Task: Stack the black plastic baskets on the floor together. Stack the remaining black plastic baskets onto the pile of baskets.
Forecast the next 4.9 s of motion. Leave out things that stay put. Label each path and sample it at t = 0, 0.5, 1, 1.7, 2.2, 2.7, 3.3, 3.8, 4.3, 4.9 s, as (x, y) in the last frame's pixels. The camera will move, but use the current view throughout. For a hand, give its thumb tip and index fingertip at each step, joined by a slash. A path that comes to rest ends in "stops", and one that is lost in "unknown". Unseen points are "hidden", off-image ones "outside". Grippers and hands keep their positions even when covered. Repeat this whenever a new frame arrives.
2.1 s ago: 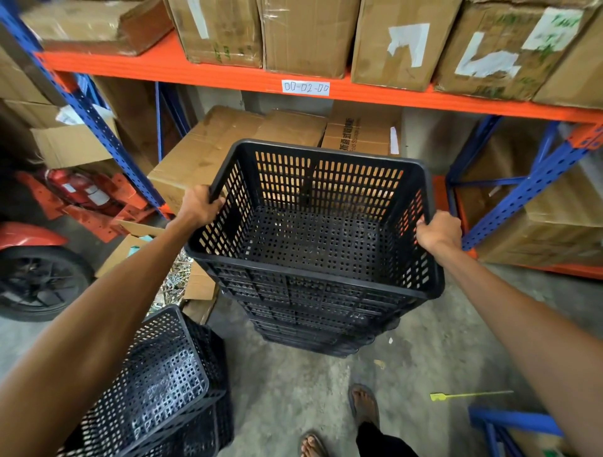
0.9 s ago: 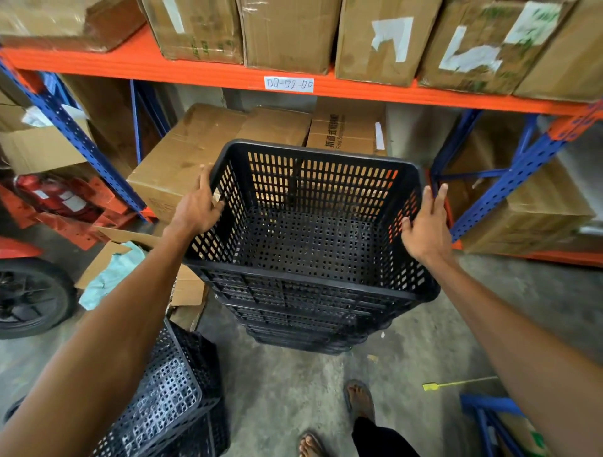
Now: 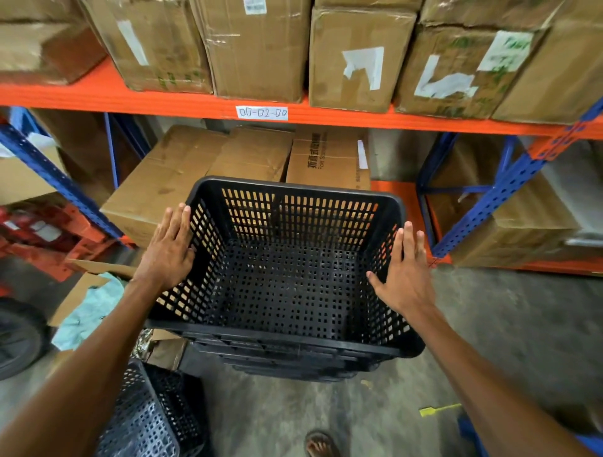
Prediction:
black plastic basket: (146, 415) (146, 415) (146, 415) (146, 443) (127, 437) outside (1, 132) (247, 172) (284, 209) (284, 226)
left hand: (191, 249)/(182, 210) (184, 243)/(182, 220) outside outside outside outside outside outside (67, 141)/(74, 107) (80, 166)/(84, 125)
right hand: (367, 270)/(405, 230) (329, 260)/(352, 231) outside/(24, 453) (138, 421)/(157, 393) (124, 400)/(138, 393) outside outside (467, 102)/(469, 95) (470, 173)/(482, 149) (464, 198)/(483, 162)

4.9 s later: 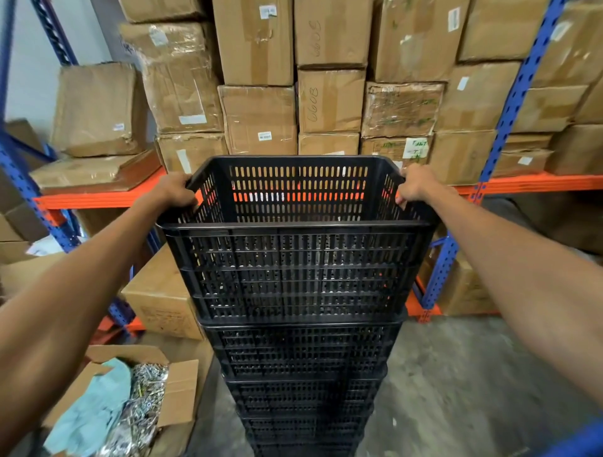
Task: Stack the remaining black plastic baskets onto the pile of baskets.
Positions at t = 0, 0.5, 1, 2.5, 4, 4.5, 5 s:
black plastic basket: (300, 243) (305, 242) (301, 241) (301, 266) stops
left hand: (196, 205)/(196, 188) (202, 206)/(202, 188) (204, 200)/(197, 168) outside outside outside outside
right hand: (394, 204)/(400, 188) (398, 203)/(404, 189) (396, 188)/(404, 174) (2, 251)/(23, 238) outside (119, 440)/(130, 434) (30, 340)/(41, 326)

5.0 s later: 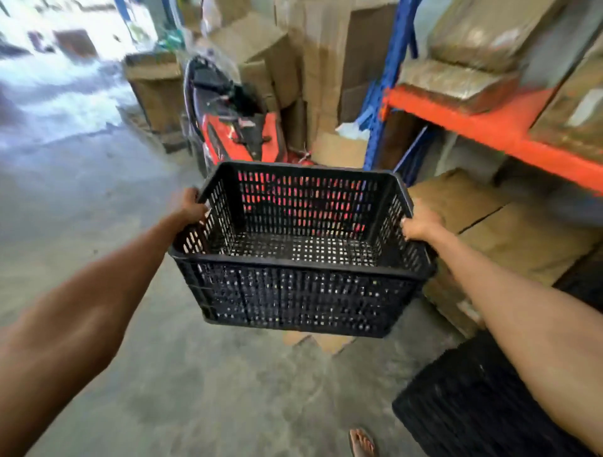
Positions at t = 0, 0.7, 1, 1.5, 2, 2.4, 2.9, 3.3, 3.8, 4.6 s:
black plastic basket: (301, 253) outside outside hidden hidden outside outside outside outside hidden
left hand: (206, 211)/(202, 202) outside outside unknown
right hand: (403, 224)/(408, 215) outside unknown

